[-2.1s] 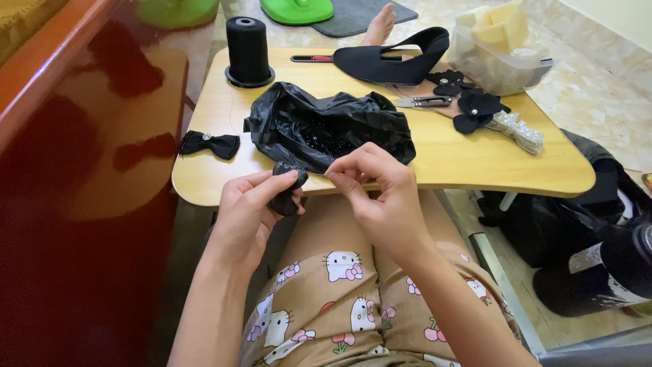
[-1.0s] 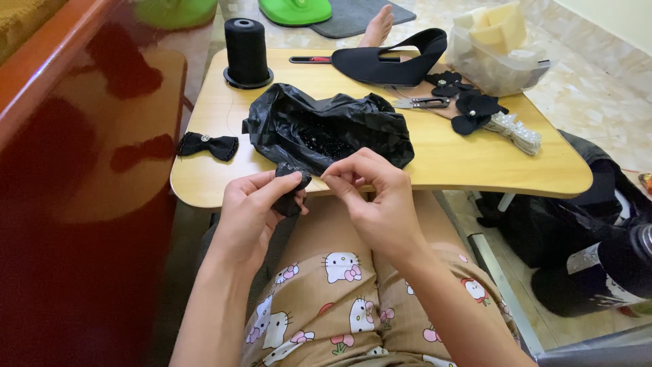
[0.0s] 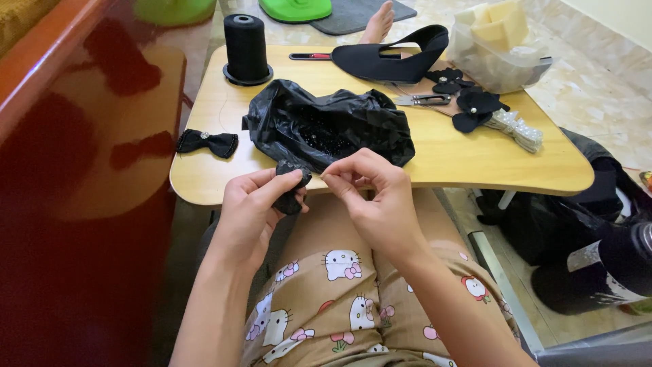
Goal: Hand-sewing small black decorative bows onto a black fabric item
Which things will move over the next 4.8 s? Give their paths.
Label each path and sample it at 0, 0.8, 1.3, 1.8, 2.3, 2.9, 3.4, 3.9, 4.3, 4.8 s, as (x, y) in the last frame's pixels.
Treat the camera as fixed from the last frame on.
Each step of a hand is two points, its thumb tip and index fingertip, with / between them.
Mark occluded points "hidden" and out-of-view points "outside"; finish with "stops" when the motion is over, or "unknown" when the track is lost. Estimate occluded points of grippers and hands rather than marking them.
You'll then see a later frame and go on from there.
small plain black fabric bow: (291, 186) (302, 183) (310, 188) (252, 171) (261, 171) (242, 167) (273, 175) (291, 174) (294, 176) (295, 177)
sewing needle with black thread: (317, 173) (318, 170) (329, 158) (441, 132) (372, 146) (394, 161) (346, 168) (321, 174) (320, 177) (360, 148)
left hand: (302, 173)/(305, 180) (325, 182)/(319, 186) (330, 196)/(322, 200) (271, 172)/(264, 175) (279, 164)/(278, 171) (255, 159)/(256, 169) (289, 162)/(290, 173) (303, 163)/(307, 173) (306, 167)/(310, 175) (307, 167)/(310, 175)
right hand: (324, 176)/(320, 175) (326, 175)/(318, 166) (339, 140)/(334, 138) (438, 130)/(438, 142) (377, 152)/(374, 150) (398, 168)/(394, 169) (350, 175)/(346, 176) (329, 186)/(324, 188) (326, 187)/(321, 186) (363, 147)/(350, 135)

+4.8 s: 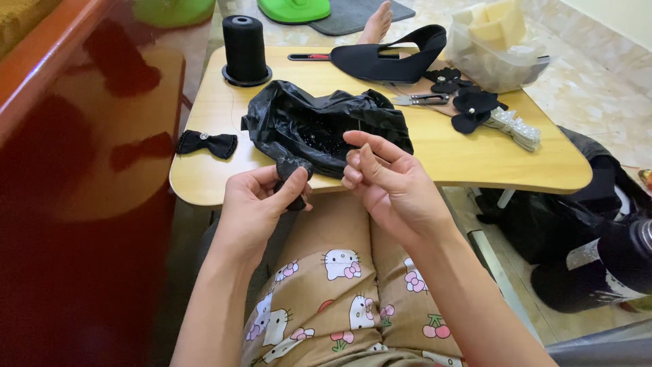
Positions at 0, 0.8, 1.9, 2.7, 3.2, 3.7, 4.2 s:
small plain black fabric bow: (293, 177) (268, 176) (260, 163) hidden hidden hidden (258, 167)
sewing needle with black thread: (358, 148) (474, 110) (519, 104) hidden hidden hidden hidden
metal thread snips with black handle: (422, 100) (422, 100) (422, 100) (411, 102) (410, 104) (405, 104) (399, 70)
left hand: (305, 168)/(309, 176) (285, 164)/(285, 176) (271, 163)/(271, 165) (276, 153)/(263, 162) (275, 153)/(261, 163) (272, 151)/(260, 163) (268, 155)/(263, 165)
right hand: (360, 147)/(347, 136) (481, 114)/(480, 107) (524, 101)/(523, 100) (409, 105)/(408, 98) (407, 108)/(406, 102) (405, 106)/(400, 101) (417, 52)/(406, 62)

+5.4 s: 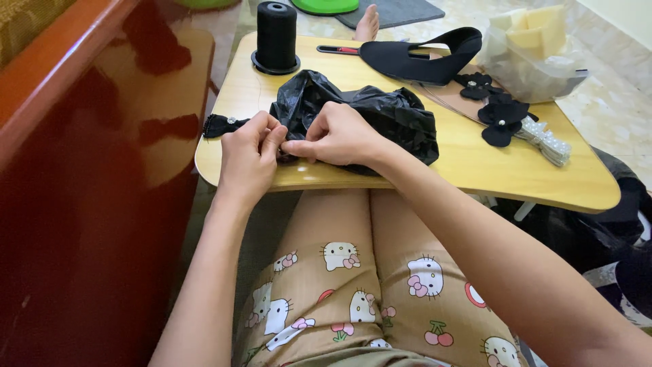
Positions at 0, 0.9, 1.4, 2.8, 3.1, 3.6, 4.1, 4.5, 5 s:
small plain black fabric bow: (284, 157) (286, 158) (284, 158) hidden (270, 146) stops
sewing needle with black thread: hidden hidden hidden (382, 127) (439, 128) (519, 127) hidden hidden hidden
metal thread snips with black handle: hidden (444, 127) (438, 133) hidden hidden (457, 135) stops
left hand: (280, 126)/(281, 139) (285, 128)/(286, 140) (284, 131)/(288, 142) (319, 121)/(321, 131) (313, 129)/(320, 138) (246, 115)/(256, 120) (328, 174)/(335, 184) (334, 148)/(323, 164) (309, 64)/(297, 61)
right hand: (288, 149)/(308, 161) (431, 115)/(433, 125) (427, 126)/(430, 127) (387, 129)/(384, 142) (443, 124)/(436, 139) (518, 127)/(506, 141) (462, 167)/(472, 164) (466, 121)/(452, 140) (438, 73)/(427, 86)

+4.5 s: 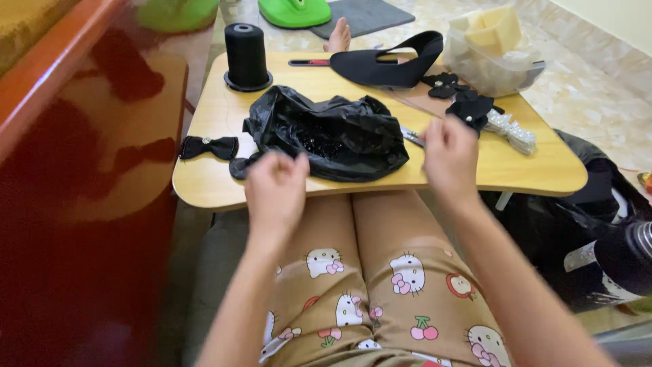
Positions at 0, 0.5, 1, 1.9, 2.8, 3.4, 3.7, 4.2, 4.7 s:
black plastic bag of beads: (327, 135) (327, 135) (327, 135) (327, 135) (327, 135) (327, 135) (327, 135) (326, 141) (324, 152)
light wooden lap table: (376, 126) (376, 126) (376, 126) (378, 128) (380, 131) (380, 132) (379, 139) stops
left hand: (307, 159)/(299, 175) (276, 82)/(265, 80) (213, 93)/(196, 79) (215, 96)/(204, 97) (209, 103)/(204, 94) (214, 102)/(210, 100) (205, 83)/(198, 80) (335, 131)/(341, 123) (334, 142)/(337, 138)
right hand: (431, 122)/(420, 141) (399, 79)/(392, 92) (433, 76)/(427, 75) (531, 127)/(532, 131) (531, 128)/(537, 134) (549, 125)/(569, 137) (531, 96)/(531, 90) (363, 137)/(373, 116) (367, 148)/(372, 138)

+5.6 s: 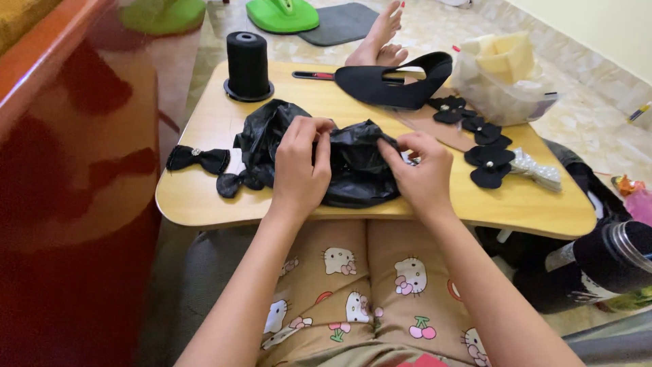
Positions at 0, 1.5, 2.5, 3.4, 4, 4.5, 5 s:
sewing needle with black thread: hidden hidden hidden (453, 124) (490, 132) (464, 120) (414, 121)
black plastic bag of beads: (322, 156) (321, 156) (329, 144) stops
left hand: (325, 134)/(333, 128) (210, 129)/(214, 135) (240, 147)/(246, 152) (202, 130)/(210, 133) (204, 132)/(213, 136) (245, 136)/(256, 137) (397, 194)/(391, 208)
right hand: (382, 144)/(388, 149) (388, 141)/(393, 127) (266, 167)/(255, 169) (448, 126)/(435, 140) (511, 124)/(496, 129) (473, 115)/(461, 132) (419, 119)/(408, 139)

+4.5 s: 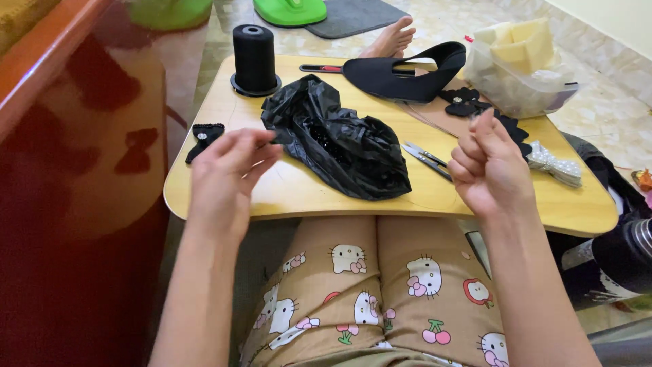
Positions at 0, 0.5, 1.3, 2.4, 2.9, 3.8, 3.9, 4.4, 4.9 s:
sewing needle with black thread: (479, 114) (426, 115) (460, 134) (457, 136) (457, 136) (456, 137) (459, 136) (385, 139) (344, 173)
left hand: (250, 133)/(261, 134) (407, 192)/(401, 206) (261, 130)/(270, 140) (238, 134)/(237, 126) (250, 133)/(246, 128) (264, 136)/(258, 126) (271, 141)/(265, 130) (325, 157)/(320, 138) (347, 176)/(348, 147)
right hand: (488, 109)/(475, 127) (431, 113)/(419, 134) (459, 129)/(453, 146) (455, 130)/(449, 148) (457, 131)/(448, 149) (456, 133)/(448, 152) (457, 132)/(449, 152) (396, 134)/(389, 130) (346, 180)/(337, 170)

